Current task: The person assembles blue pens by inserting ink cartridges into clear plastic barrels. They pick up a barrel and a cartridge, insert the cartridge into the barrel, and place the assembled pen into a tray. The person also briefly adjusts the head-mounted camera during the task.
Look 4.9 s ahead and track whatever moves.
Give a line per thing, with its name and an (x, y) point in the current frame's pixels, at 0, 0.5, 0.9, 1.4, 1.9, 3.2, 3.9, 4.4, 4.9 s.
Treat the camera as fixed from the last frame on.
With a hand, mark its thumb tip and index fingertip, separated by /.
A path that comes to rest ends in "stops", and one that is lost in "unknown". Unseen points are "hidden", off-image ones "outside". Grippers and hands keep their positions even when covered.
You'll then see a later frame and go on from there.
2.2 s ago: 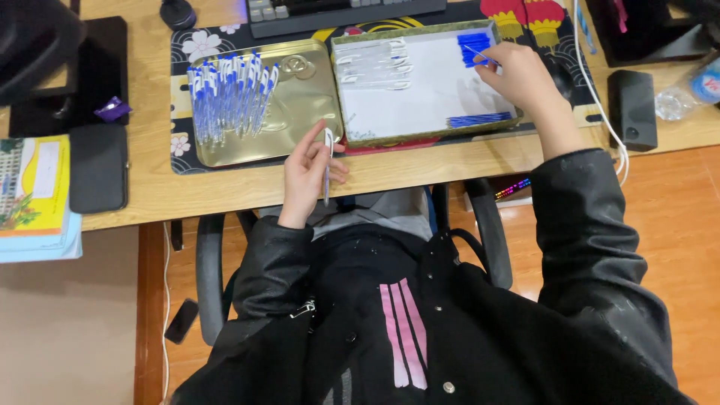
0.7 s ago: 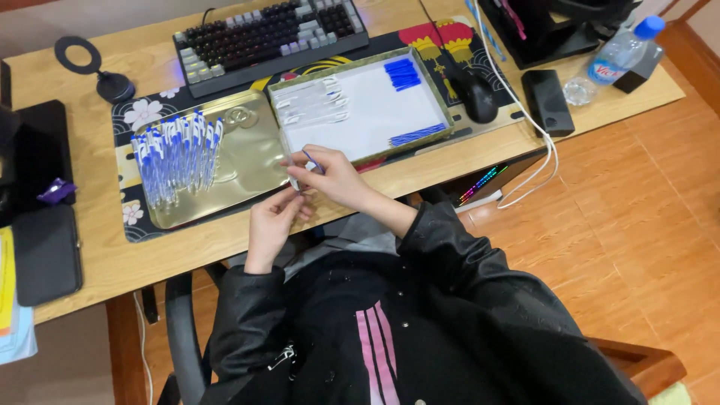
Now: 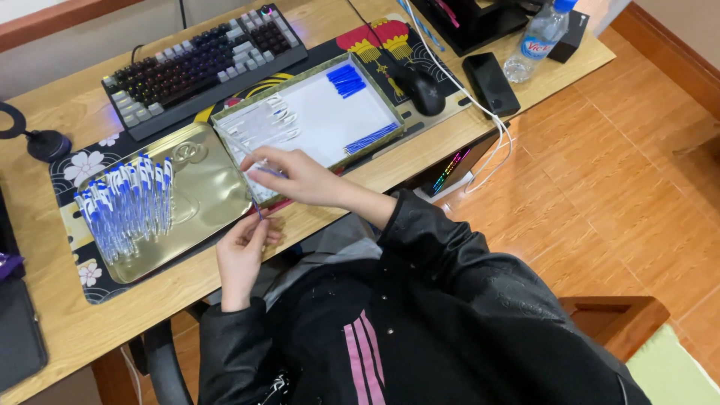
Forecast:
blue ink refill: (268, 169) (279, 141) (269, 144) (243, 205) (349, 129) (254, 122) (303, 183) (306, 190) (327, 182)
clear pen barrel with white clip: (238, 152) (245, 122) (232, 158) (216, 202) hidden hidden hidden hidden hidden
blue ink refill: (255, 205) (242, 208) (214, 211) (224, 212) (353, 142) hidden hidden hidden hidden
left hand: (267, 222)/(268, 211) (259, 224)/(259, 215) (239, 228)/(241, 225) (247, 225)/(256, 221) (240, 223)/(252, 217) (242, 226)/(254, 220) (244, 225)/(256, 219) (250, 221)/(262, 216) (267, 217)/(275, 217)
right hand: (249, 170)/(238, 163) (255, 156)/(254, 152) (268, 167)/(289, 164) (229, 223)/(230, 224) (358, 138)/(364, 135) (260, 124)/(253, 126) (297, 184)/(295, 196) (309, 188)/(304, 195) (331, 182)/(338, 187)

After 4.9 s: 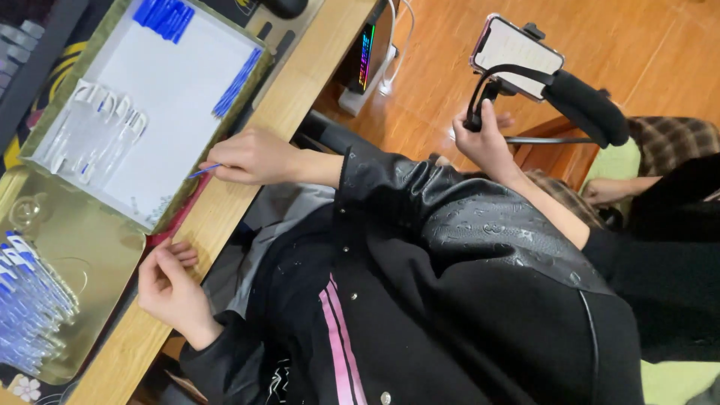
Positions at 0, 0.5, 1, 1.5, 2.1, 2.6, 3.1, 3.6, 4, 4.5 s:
blue ink refill: (205, 171) (197, 178) (181, 247) (190, 261) (196, 251) stops
smartphone on neck holder: (518, 58) (518, 58) (518, 58) (518, 58) (518, 58) (508, 99) stops
left hand: (159, 249)/(171, 241) (166, 249)/(176, 240) (176, 244)/(184, 232) (156, 255)/(177, 263) (162, 245)/(183, 254) stops
right hand: (209, 170)/(224, 169) (204, 179)/(200, 172) (204, 244)/(197, 234) (246, 255)/(257, 232) (505, 107)/(495, 107) (455, 129)/(450, 134) (470, 124)/(452, 129) stops

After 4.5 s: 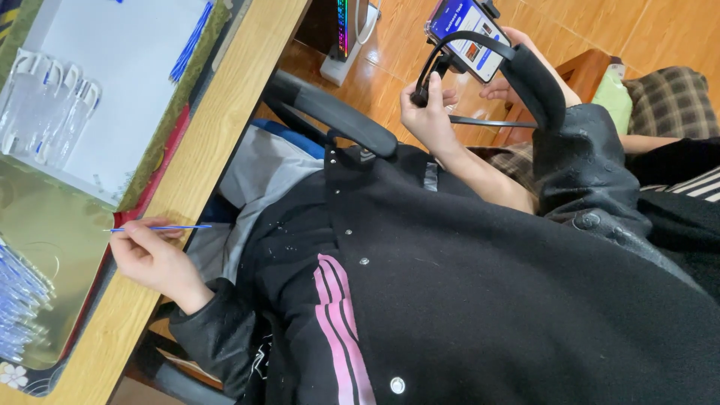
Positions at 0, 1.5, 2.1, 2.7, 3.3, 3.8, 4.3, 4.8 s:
smartphone on neck holder: (468, 37) (448, 47) (445, 51) (457, 46) (449, 47) (453, 43) (461, 244) (461, 244)
left hand: (127, 226)/(150, 232) (127, 228)/(151, 237) (125, 227)/(149, 237) (126, 227)/(150, 237) (126, 225)/(150, 236) (125, 224)/(149, 235) (123, 222)/(146, 233) (141, 222)/(138, 216)
right hand: (445, 80)/(427, 83) (433, 84)/(424, 84) (440, 80)/(423, 84) (438, 85)/(420, 88) (438, 85)/(421, 87) (443, 81)/(429, 85) (497, 83)/(482, 87) (143, 203)/(134, 198)

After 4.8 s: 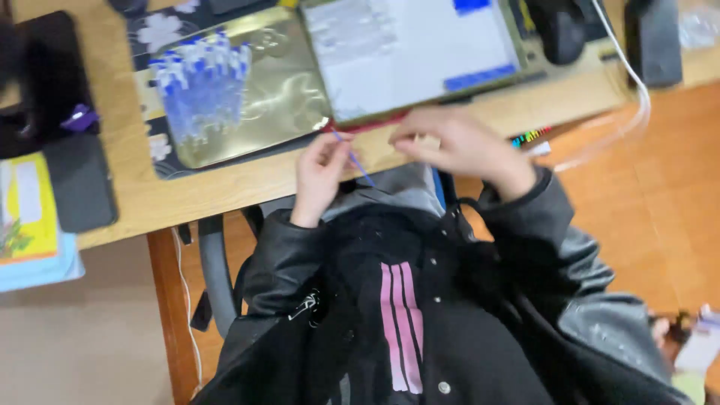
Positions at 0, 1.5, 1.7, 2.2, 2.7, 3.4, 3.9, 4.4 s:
blue ink refill: (353, 158) (366, 116) (364, 115) (370, 119) (390, 122) (374, 146) (377, 138) (403, 116)
clear pen barrel with white clip: hidden (220, 69) (219, 68) (229, 80) (340, 131) (341, 141) (344, 144) (346, 157)
left hand: (347, 144)/(350, 138) (225, 87)/(228, 80) (225, 87)/(228, 78) (215, 87)/(219, 89) (338, 138)/(338, 121) (334, 139)/(325, 123) (345, 144)/(331, 124) (353, 153)/(344, 136)
right hand: (399, 138)/(391, 130) (362, 130)/(361, 125) (363, 129)/(361, 125) (365, 135)/(362, 125) (370, 130)/(373, 124) (355, 142)/(355, 142) (355, 140)/(354, 135) (394, 116)/(376, 112)

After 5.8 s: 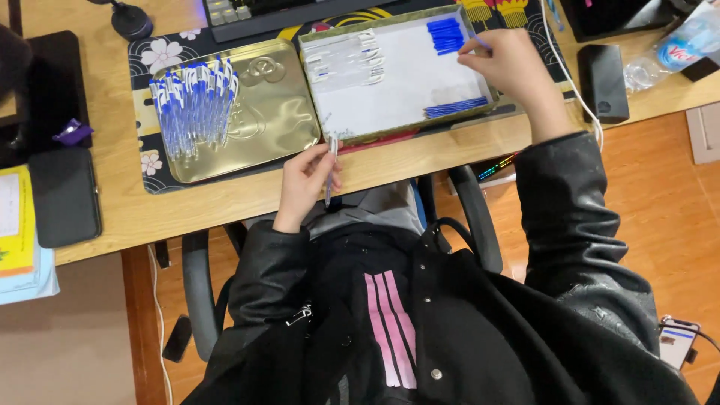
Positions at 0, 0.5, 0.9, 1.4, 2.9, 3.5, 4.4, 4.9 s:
blue ink refill: (480, 43) (448, 50) (416, 103) (365, 188) (424, 17) (352, 61) (343, 99) (336, 127)
clear pen barrel with white clip: (331, 169) (332, 166) (331, 166) (322, 163) (356, 29) (342, 77) hidden hidden
blue pen plunger: (459, 49) (438, 47) hidden hidden hidden hidden hidden hidden
blue ink refill: hidden hidden hidden hidden (325, 134) (322, 130) (312, 120) (313, 128)
left hand: (332, 156)/(340, 147) (334, 153)/(342, 146) (329, 153)/(333, 142) (308, 154)/(298, 128) (327, 160)/(331, 152) (324, 160)/(330, 150) (318, 154)/(320, 142) (328, 160)/(329, 145)
right hand: (461, 58)/(462, 58) (444, 56)/(445, 50) (437, 54)/(443, 51) (352, 193)/(350, 173) (358, 30)/(359, 28) (353, 73)/(352, 66) (345, 126)/(340, 119) (314, 138)/(305, 135)

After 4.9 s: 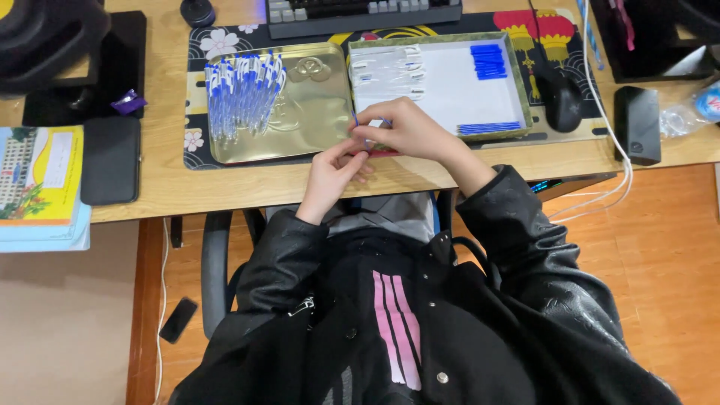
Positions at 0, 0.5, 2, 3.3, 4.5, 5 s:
blue ink refill: (380, 123) (500, 81) (502, 94) (433, 148) (410, 170) (425, 161)
blue ink refill: (357, 121) (486, 96) hidden hidden hidden hidden
left hand: (364, 154)/(367, 141) (361, 149)/(368, 145) (294, 112)/(296, 108) (385, 173)/(388, 155) (376, 162)/(373, 144) (391, 174)/(386, 157)
right hand: (358, 130)/(350, 126) (495, 95)/(493, 96) (489, 107)/(495, 113) (424, 144)/(404, 134) (391, 164)/(381, 160) (416, 153)/(396, 165)

